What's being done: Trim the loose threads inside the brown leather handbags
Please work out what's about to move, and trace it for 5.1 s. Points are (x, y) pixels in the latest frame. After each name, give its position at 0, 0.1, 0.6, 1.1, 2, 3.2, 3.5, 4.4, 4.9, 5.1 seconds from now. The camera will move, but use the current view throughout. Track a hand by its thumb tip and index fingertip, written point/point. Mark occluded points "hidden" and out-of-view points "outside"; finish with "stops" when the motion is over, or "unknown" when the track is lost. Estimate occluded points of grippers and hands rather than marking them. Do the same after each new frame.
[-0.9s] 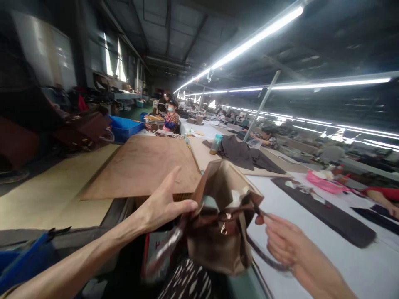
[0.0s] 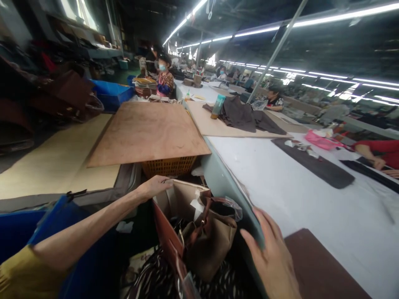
brown leather handbag: (187, 228) (190, 227) (187, 223) (190, 219) (193, 225) (190, 223) (191, 220) (192, 215) stops
brown leather panel with olive lining: (211, 237) (211, 238) (195, 223) hidden hidden hidden hidden hidden hidden hidden
left hand: (175, 187)/(176, 185) (176, 185)/(177, 185) (181, 184)/(181, 188) (184, 203)/(190, 175) (196, 196)/(196, 199) (196, 197)/(186, 202) (189, 191)/(191, 196) (186, 182)/(184, 184) stops
right hand: (248, 235)/(253, 215) (234, 259)/(239, 234) unknown

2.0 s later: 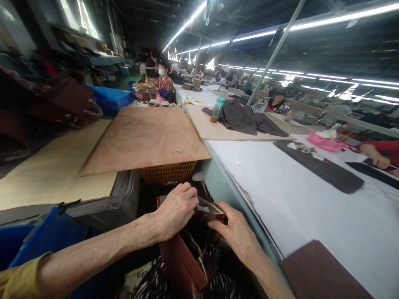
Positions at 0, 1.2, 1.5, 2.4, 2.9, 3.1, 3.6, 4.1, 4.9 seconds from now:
brown leather handbag: (190, 243) (187, 241) (189, 237) (190, 230) (190, 232) stops
left hand: (195, 209)/(194, 212) (194, 209)/(183, 215) (187, 203)/(188, 208) (184, 192)/(181, 194) (184, 192)/(183, 194) (184, 192)/(183, 194) (185, 193)/(185, 196) (189, 194)/(188, 199) (188, 194)/(188, 198)
right hand: (214, 223)/(210, 212) (211, 207)/(207, 215) (212, 204)/(210, 212) (213, 205)/(209, 210) (215, 202)/(215, 212) (215, 202)/(212, 207) (212, 198)/(215, 208) (215, 196)/(220, 208) (202, 194)/(203, 200)

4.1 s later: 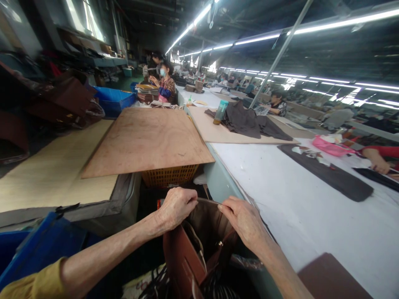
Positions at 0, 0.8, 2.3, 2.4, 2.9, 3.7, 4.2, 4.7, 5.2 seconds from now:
brown leather handbag: (198, 246) (196, 246) (203, 253) (203, 252) (205, 254) (204, 254) (204, 257) (205, 262) (203, 258)
left hand: (193, 201)/(193, 207) (192, 201)/(193, 205) (189, 206)/(187, 209) (189, 205)/(187, 208) (190, 208)/(190, 203) (188, 216)/(189, 214) (185, 207)/(189, 213) (193, 219)/(191, 223) (187, 209)/(189, 216)
right hand: (222, 205)/(226, 217) (207, 201)/(208, 208) (210, 208)/(211, 210) (209, 207)/(211, 210) (209, 206)/(213, 216) (198, 210)/(198, 217) (199, 209)/(195, 215) (203, 204)/(198, 210) (198, 206)/(195, 210)

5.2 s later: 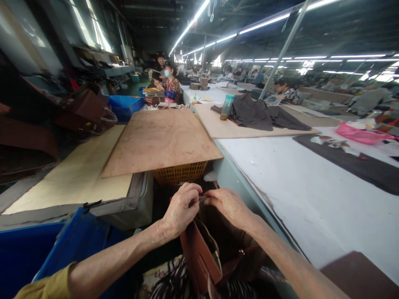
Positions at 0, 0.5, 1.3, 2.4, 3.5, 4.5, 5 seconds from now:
brown leather handbag: (212, 249) (212, 248) (213, 246) (223, 241) (207, 262) (208, 273) (210, 273)
left hand: (194, 203)/(196, 210) (192, 199)/(198, 199) (193, 200)/(196, 203) (195, 197)/(190, 184) (177, 241)/(193, 224) (185, 228)/(189, 235) (188, 227)/(190, 235)
right hand: (206, 200)/(203, 204) (206, 199)/(202, 201) (208, 199)/(207, 206) (210, 193)/(214, 201) (237, 234)/(230, 235) (226, 246)/(216, 241) (225, 250)/(214, 245)

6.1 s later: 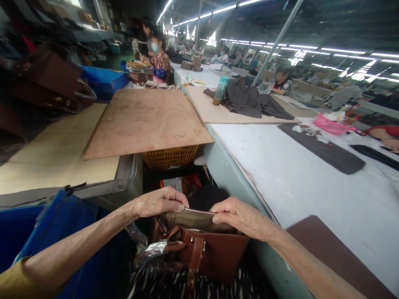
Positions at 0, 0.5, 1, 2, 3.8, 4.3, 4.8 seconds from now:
brown leather handbag: (204, 244) (204, 249) (199, 248) (202, 247) (201, 229) (200, 219) (199, 239)
left hand: (187, 210)/(187, 217) (191, 213)/(193, 220) (176, 199)/(179, 208) (171, 218)/(169, 226) (181, 219)/(189, 211) (183, 211)/(188, 217) (182, 203)/(192, 203)
right hand: (216, 219)/(225, 228) (202, 220)/(216, 225) (192, 214)/(206, 221) (214, 219)/(228, 225) (281, 213)/(291, 190) (227, 188)/(221, 172) (232, 246)/(231, 214)

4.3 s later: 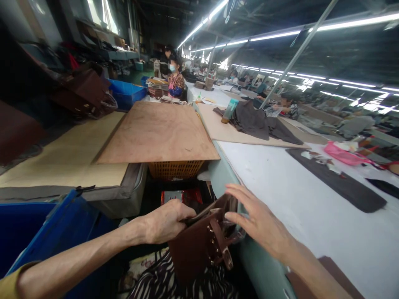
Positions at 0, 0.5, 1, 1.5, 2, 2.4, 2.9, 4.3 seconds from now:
brown leather handbag: (203, 241) (201, 263) (199, 262) (198, 259) (198, 265) (195, 264) (193, 265) (186, 266)
left hand: (187, 229)/(191, 236) (187, 220)/(196, 222) (182, 233)/(189, 239) (181, 234)/(186, 241) (184, 246)/(186, 255) (180, 245)/(184, 253) (180, 252)/(189, 262) (183, 235)/(183, 236)
right hand: (232, 211)/(227, 193) (234, 277)/(234, 240) (233, 241)/(239, 254) (232, 243)/(236, 252) (233, 235)/(238, 254) (231, 232)/(237, 252) (226, 235)/(223, 242) (215, 237)/(219, 251)

